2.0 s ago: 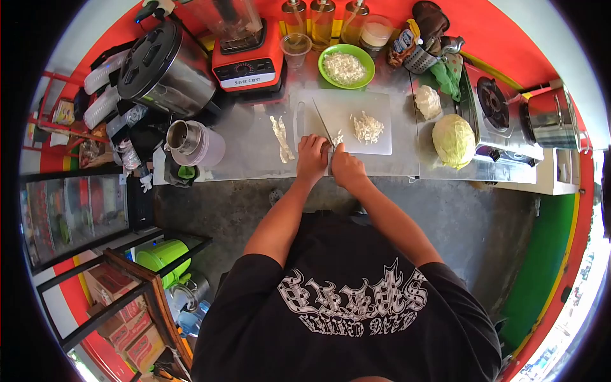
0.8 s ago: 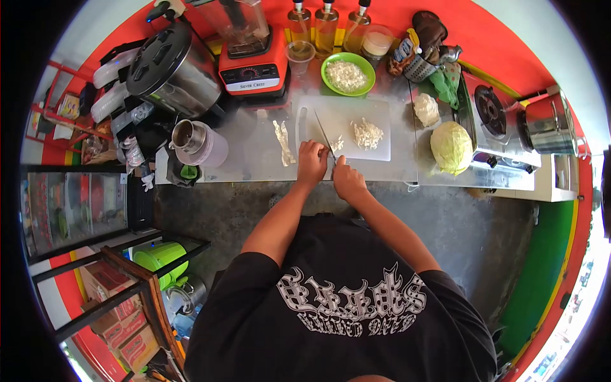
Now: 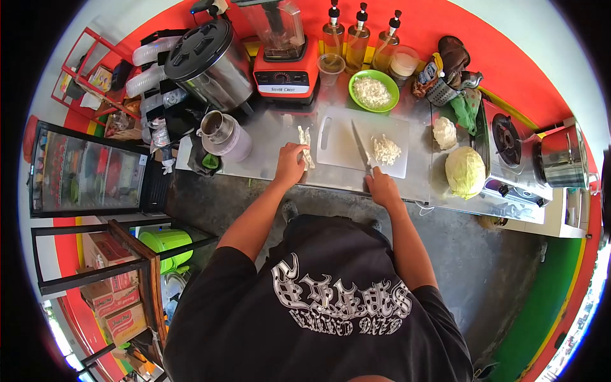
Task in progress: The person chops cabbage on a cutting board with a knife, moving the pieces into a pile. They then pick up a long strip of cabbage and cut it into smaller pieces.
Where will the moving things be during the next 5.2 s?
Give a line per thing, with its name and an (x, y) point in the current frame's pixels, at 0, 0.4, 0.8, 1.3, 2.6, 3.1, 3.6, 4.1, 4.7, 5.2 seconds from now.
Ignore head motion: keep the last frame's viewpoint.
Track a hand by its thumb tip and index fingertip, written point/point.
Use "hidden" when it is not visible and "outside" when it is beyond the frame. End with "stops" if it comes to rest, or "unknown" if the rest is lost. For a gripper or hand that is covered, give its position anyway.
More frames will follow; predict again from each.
kitchen knife: (362, 150) (361, 152) (380, 153) (380, 152) (370, 158) (368, 154) (367, 153) (367, 153) (366, 152) (364, 148)
cabbage strip: (307, 148) (306, 148) (307, 136) (356, 153) (365, 157) stops
left hand: (301, 156)/(308, 147) (302, 157)/(308, 150) (309, 141)/(305, 136) (359, 154)/(359, 148) (359, 160)/(365, 157) (363, 156)/(366, 155) (363, 156)/(364, 155) (363, 156)/(363, 155) (361, 156)/(364, 155) (357, 155)/(362, 153)
right hand: (367, 175)/(375, 173) (368, 175)/(375, 174) (383, 177)/(389, 174) (382, 177)/(388, 175) (372, 183)/(378, 181) (373, 182)/(377, 177) (372, 177)/(376, 174) (371, 181)/(376, 176) (372, 176)/(376, 172) (370, 171)/(373, 168)

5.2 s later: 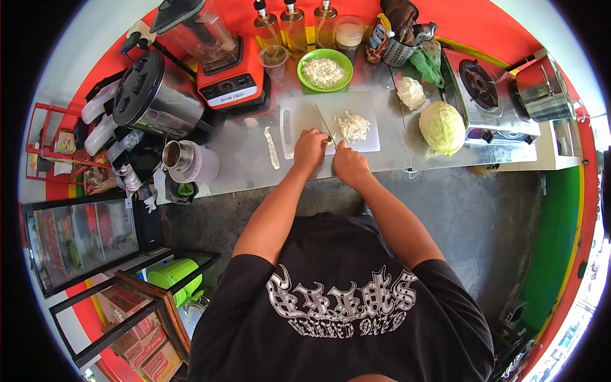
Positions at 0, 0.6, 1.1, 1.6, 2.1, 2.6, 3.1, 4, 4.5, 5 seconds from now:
cabbage strip: (330, 139) (325, 145) (325, 145) (325, 144) (326, 144) (326, 143) (325, 143) (320, 146) stops
left hand: (324, 141)/(328, 137) (322, 140)/(310, 132) (323, 143)/(304, 143) (324, 143)/(305, 145) (324, 143)/(306, 144) (323, 144)/(306, 145) (324, 143)/(307, 146) (312, 148)/(309, 147) stops
right hand: (341, 153)/(344, 149) (337, 160)/(341, 157) (336, 157)/(340, 153) (336, 154)/(340, 149) (338, 155)/(341, 149) (336, 160)/(340, 155) stops

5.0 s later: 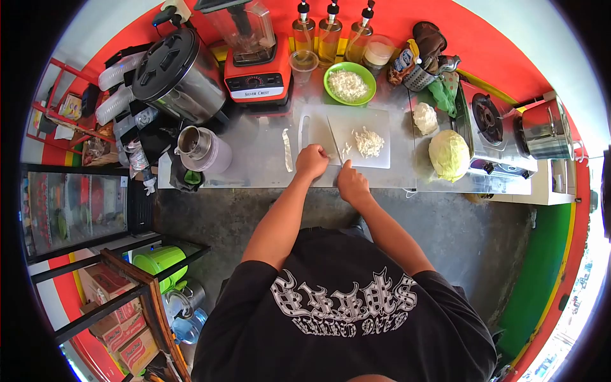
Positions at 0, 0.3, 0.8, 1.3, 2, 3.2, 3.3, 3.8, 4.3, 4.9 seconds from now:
kitchen knife: (336, 144) (334, 137) (335, 141) (334, 140) (333, 144) (328, 142) stops
right hand: (345, 174)/(349, 168) (345, 164)/(349, 159) (343, 170)/(350, 164) (344, 168)/(349, 164) (341, 170)/(346, 166) (337, 170)/(343, 167) (338, 170)/(343, 164) stops

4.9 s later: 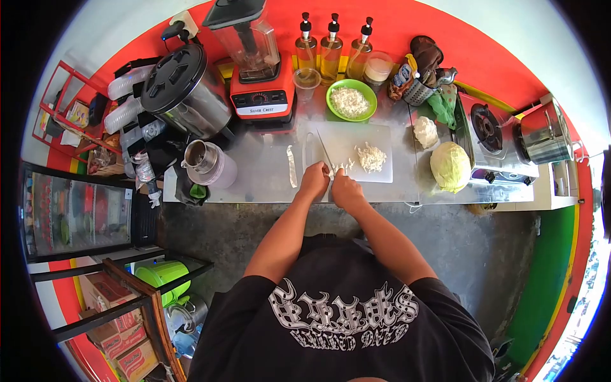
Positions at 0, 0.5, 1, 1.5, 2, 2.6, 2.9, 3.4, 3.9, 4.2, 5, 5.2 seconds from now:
kitchen knife: (327, 156) (327, 157) (324, 157) (324, 159) (332, 165) (357, 158) (344, 161) (343, 164) (340, 158) stops
cabbage strip: (329, 174) (328, 172) (328, 169) (327, 171) (324, 173) (345, 164) (342, 168) stops
left hand: (325, 172)/(326, 169) (325, 173)/(324, 171) (324, 173)/(325, 171) (323, 171)/(324, 167) (323, 173)/(322, 169) (345, 166)/(346, 164) (334, 174)/(337, 166) (338, 168)/(337, 165) stops
right hand: (339, 184)/(342, 176) (339, 185)/(342, 178) (339, 183)/(342, 177) (339, 187)/(342, 182) (340, 190)/(350, 187) (362, 181)/(370, 181) (351, 183)/(359, 182) (357, 188)/(359, 187) (354, 185)/(357, 183) (353, 186)/(356, 184) (351, 188)/(354, 183) (353, 185)/(355, 179)

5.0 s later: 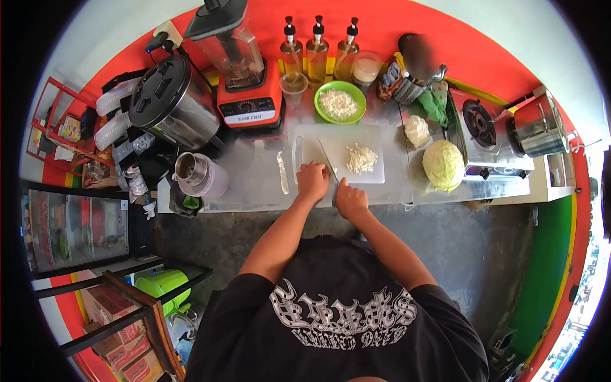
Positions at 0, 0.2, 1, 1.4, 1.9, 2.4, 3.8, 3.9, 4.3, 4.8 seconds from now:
cabbage strip: (332, 171) (331, 172) (330, 172) (329, 171) (328, 172) (327, 173) (324, 175) stops

